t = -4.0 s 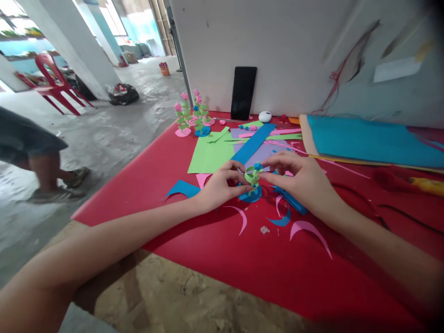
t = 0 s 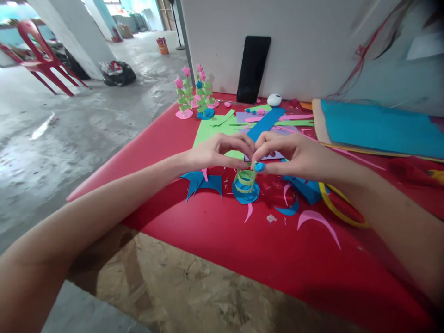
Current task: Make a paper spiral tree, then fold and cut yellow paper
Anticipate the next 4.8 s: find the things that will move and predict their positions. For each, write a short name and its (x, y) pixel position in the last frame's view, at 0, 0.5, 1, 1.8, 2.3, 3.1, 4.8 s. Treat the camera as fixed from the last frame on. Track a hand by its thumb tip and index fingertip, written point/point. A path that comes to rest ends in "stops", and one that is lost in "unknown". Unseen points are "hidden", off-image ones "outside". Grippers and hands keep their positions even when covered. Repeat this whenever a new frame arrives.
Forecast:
left hand: (248, 169)/(257, 163) (250, 172)/(258, 164) (249, 172)/(264, 163) (245, 168)/(261, 162) (250, 170)/(263, 161) (257, 165)/(273, 163) (260, 171)/(272, 171)
right hand: (260, 171)/(252, 166) (263, 171)/(252, 162) (297, 168)/(289, 160) (274, 208)/(260, 196) (271, 209)/(258, 198) (271, 211)/(259, 199) outside

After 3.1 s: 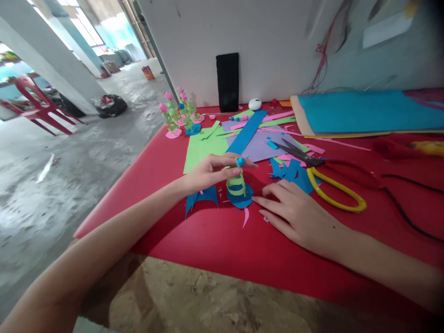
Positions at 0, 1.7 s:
right hand: (266, 211)/(254, 202) outside

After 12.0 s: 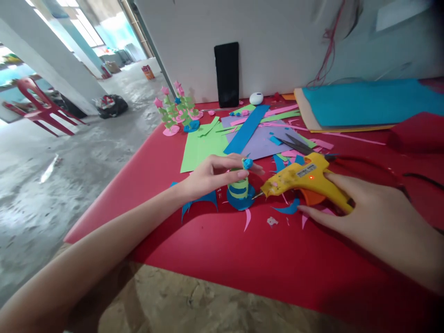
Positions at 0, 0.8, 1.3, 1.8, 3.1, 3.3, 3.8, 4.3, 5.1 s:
yellow hot glue gun: (309, 179) (382, 135) (416, 147) outside stops
left hand: (248, 175)/(262, 173) (248, 175)/(262, 173) (249, 175)/(262, 177) (250, 175)/(262, 176) (244, 174)/(256, 157) (241, 171)/(255, 159) (244, 172)/(256, 163) (245, 172)/(257, 161) (236, 159)/(254, 162)
right hand: (303, 205)/(318, 183) (357, 166)/(393, 152) unknown

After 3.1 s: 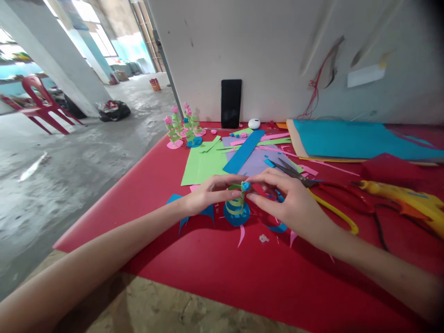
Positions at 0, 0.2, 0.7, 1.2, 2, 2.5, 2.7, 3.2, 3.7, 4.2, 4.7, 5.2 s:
green paper spiral tree with blue base and topper: (237, 203) (236, 204) (237, 204) (238, 204) (238, 203) (239, 203) (238, 203) (238, 203) (247, 196) stops
left hand: (242, 193)/(253, 179) (239, 190)/(251, 181) (242, 192)/(252, 184) (243, 192)/(253, 182) (236, 180)/(250, 183) (236, 180)/(252, 184) (236, 178)/(252, 184) (236, 179)/(251, 183) (232, 172)/(250, 173) (232, 173)/(247, 170) stops
right hand: (251, 195)/(245, 186) (250, 195)/(243, 186) (248, 193)/(241, 186) (246, 193)/(243, 188) (246, 194)/(244, 190) (246, 194)/(244, 190) (246, 193)/(244, 189) (247, 193)/(245, 188) (255, 187)/(255, 186) (254, 186)/(257, 187) (253, 186)/(258, 187) (252, 182)/(255, 182)

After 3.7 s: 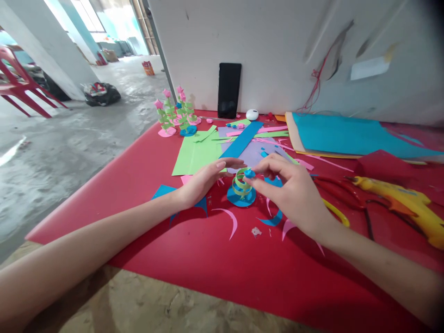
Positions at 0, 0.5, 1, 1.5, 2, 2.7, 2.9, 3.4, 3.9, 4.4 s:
left hand: (227, 162)/(246, 164) (226, 163)/(242, 161) (227, 165)/(242, 162) (229, 166)/(243, 161) (229, 166)/(243, 162) (231, 169)/(245, 164) (231, 169)/(246, 162) (228, 167)/(242, 156) (230, 169)/(243, 158) (231, 171)/(242, 161)
right hand: (250, 178)/(251, 177) (249, 177)/(252, 179) (248, 177)/(253, 179) (247, 174)/(250, 174) (246, 172)/(250, 173) (248, 177)/(250, 171) (249, 177)/(250, 175) (244, 169)/(245, 170) stops

